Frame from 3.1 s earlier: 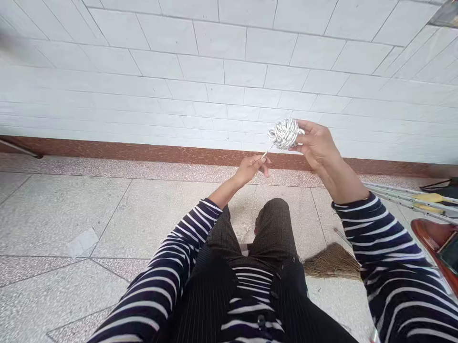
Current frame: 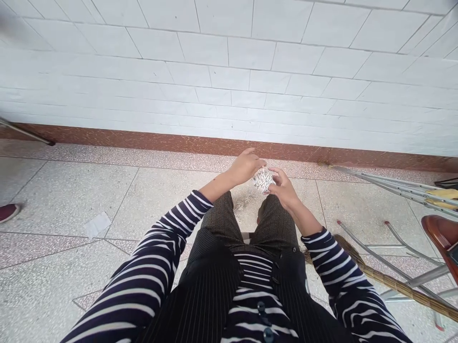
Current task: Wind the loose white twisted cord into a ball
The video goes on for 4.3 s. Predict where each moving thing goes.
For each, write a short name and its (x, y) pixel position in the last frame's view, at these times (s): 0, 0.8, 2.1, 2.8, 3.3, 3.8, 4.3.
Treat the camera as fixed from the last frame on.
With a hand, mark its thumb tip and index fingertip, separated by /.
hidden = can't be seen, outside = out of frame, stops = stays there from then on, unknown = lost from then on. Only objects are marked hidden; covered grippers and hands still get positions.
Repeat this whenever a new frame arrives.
ball of white twisted cord: (263, 179) (284, 151) (302, 137) (296, 140) (303, 125) (308, 128) (292, 134)
left hand: (262, 164)/(265, 170) (270, 182)/(268, 191) (252, 179)/(254, 185) (269, 177)/(271, 184) (271, 141)/(275, 146) (284, 171)/(283, 178) (294, 157)/(293, 159)
right hand: (266, 186)/(267, 170) (283, 163)/(290, 144) (298, 145)/(312, 127) (294, 150)/(304, 130) (297, 137)/(315, 113) (303, 135)/(316, 115) (292, 145)/(301, 122)

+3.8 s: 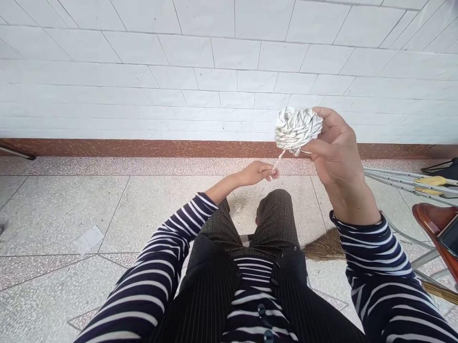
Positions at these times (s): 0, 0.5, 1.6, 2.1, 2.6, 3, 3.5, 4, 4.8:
ball of white twisted cord: (298, 129) (282, 135) (267, 170) (270, 182) (290, 170) (302, 171) (297, 159) (278, 165) (340, 150)
left hand: (278, 172)/(277, 179) (286, 157)/(286, 159) (259, 174)/(252, 183) (263, 173)/(264, 177) (261, 180)/(264, 183) (251, 171)/(256, 174) (259, 181)/(261, 187) (273, 183)/(274, 185) (247, 141)/(249, 147)
right hand: (292, 137)/(305, 116) (283, 147)/(290, 123) (270, 178)/(266, 164) (272, 192)/(269, 167) (291, 181)/(291, 157) (299, 184)/(299, 159) (296, 170)/(301, 152) (280, 174)/(284, 154) (330, 171)/(348, 133)

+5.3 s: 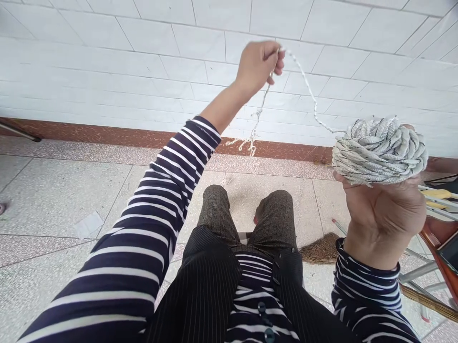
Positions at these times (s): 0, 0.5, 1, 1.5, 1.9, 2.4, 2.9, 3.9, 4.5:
ball of white twisted cord: (379, 152) (379, 150) (343, 141) (284, 160) (303, 155) (291, 158) (294, 152) (279, 185) (316, 173)
left hand: (276, 55)/(285, 64) (264, 146)/(265, 148) (253, 184)/(249, 187) (273, 174)/(277, 167) (256, 182)/(257, 189) (275, 171)/(278, 163) (261, 195)/(259, 203) (268, 191)/(266, 198) (260, 191)/(263, 193)
right hand: (370, 172)/(403, 135) (367, 169)/(403, 134) (340, 156)/(354, 135) (284, 169)/(288, 149) (301, 164)/(309, 146) (291, 166)/(295, 144) (292, 161)/(297, 144) (280, 196)/(281, 175) (309, 187)/(321, 165)

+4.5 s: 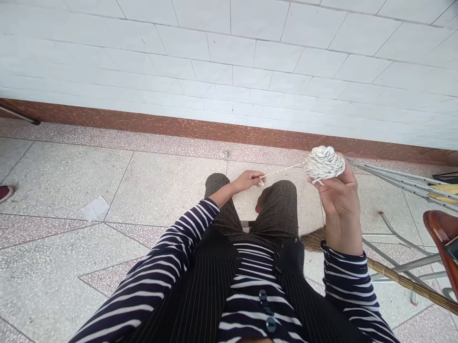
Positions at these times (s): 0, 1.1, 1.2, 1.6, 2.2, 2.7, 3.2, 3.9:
ball of white twisted cord: (325, 164) (351, 174) (353, 175) (305, 147) (345, 140) (296, 143) (359, 123) (305, 136)
left hand: (263, 181)/(266, 183) (232, 157)/(232, 163) (234, 158)/(233, 163) (272, 185)/(275, 184) (252, 177)/(255, 181) (278, 171)/(279, 174) (253, 169)/(254, 174) (286, 162)/(288, 152)
right hand: (317, 179)/(332, 156) (344, 190)/(360, 170) (349, 192)/(365, 168) (301, 161)/(313, 134) (333, 157)/(353, 135) (296, 157)/(306, 130) (350, 147)/(382, 108) (303, 150)/(311, 119)

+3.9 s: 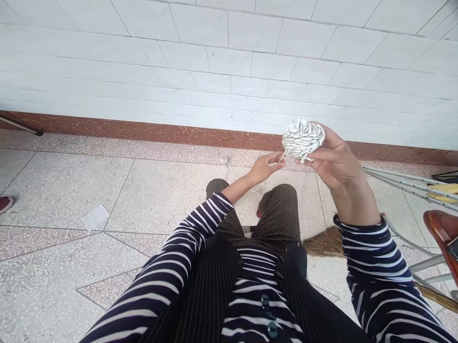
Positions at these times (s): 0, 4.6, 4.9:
ball of white twisted cord: (303, 139) (370, 56) (286, 98)
left hand: (286, 165)/(287, 154) (247, 159)/(250, 153) (273, 155)/(277, 161)

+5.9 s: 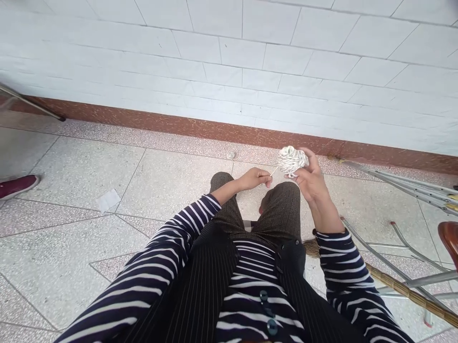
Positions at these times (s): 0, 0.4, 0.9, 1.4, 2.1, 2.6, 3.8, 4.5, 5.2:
ball of white twisted cord: (292, 160) (282, 164) (301, 159) (332, 154) (319, 150) (350, 141) (397, 108) (427, 132) (353, 160)
left hand: (273, 179)/(269, 187) (272, 182)/(265, 189) (268, 184)/(265, 188) (260, 175)/(258, 182) (276, 178)/(278, 184) (263, 175)/(263, 181) (271, 178)/(269, 171) (270, 187)/(267, 194) unknown
right hand: (289, 170)/(298, 150) (280, 172)/(284, 156) (297, 167)/(305, 153) (324, 166)/(334, 154) (313, 159)/(326, 147) (343, 151)/(356, 138) (378, 130)/(397, 106) (432, 142)/(441, 125) (356, 168)/(355, 150)

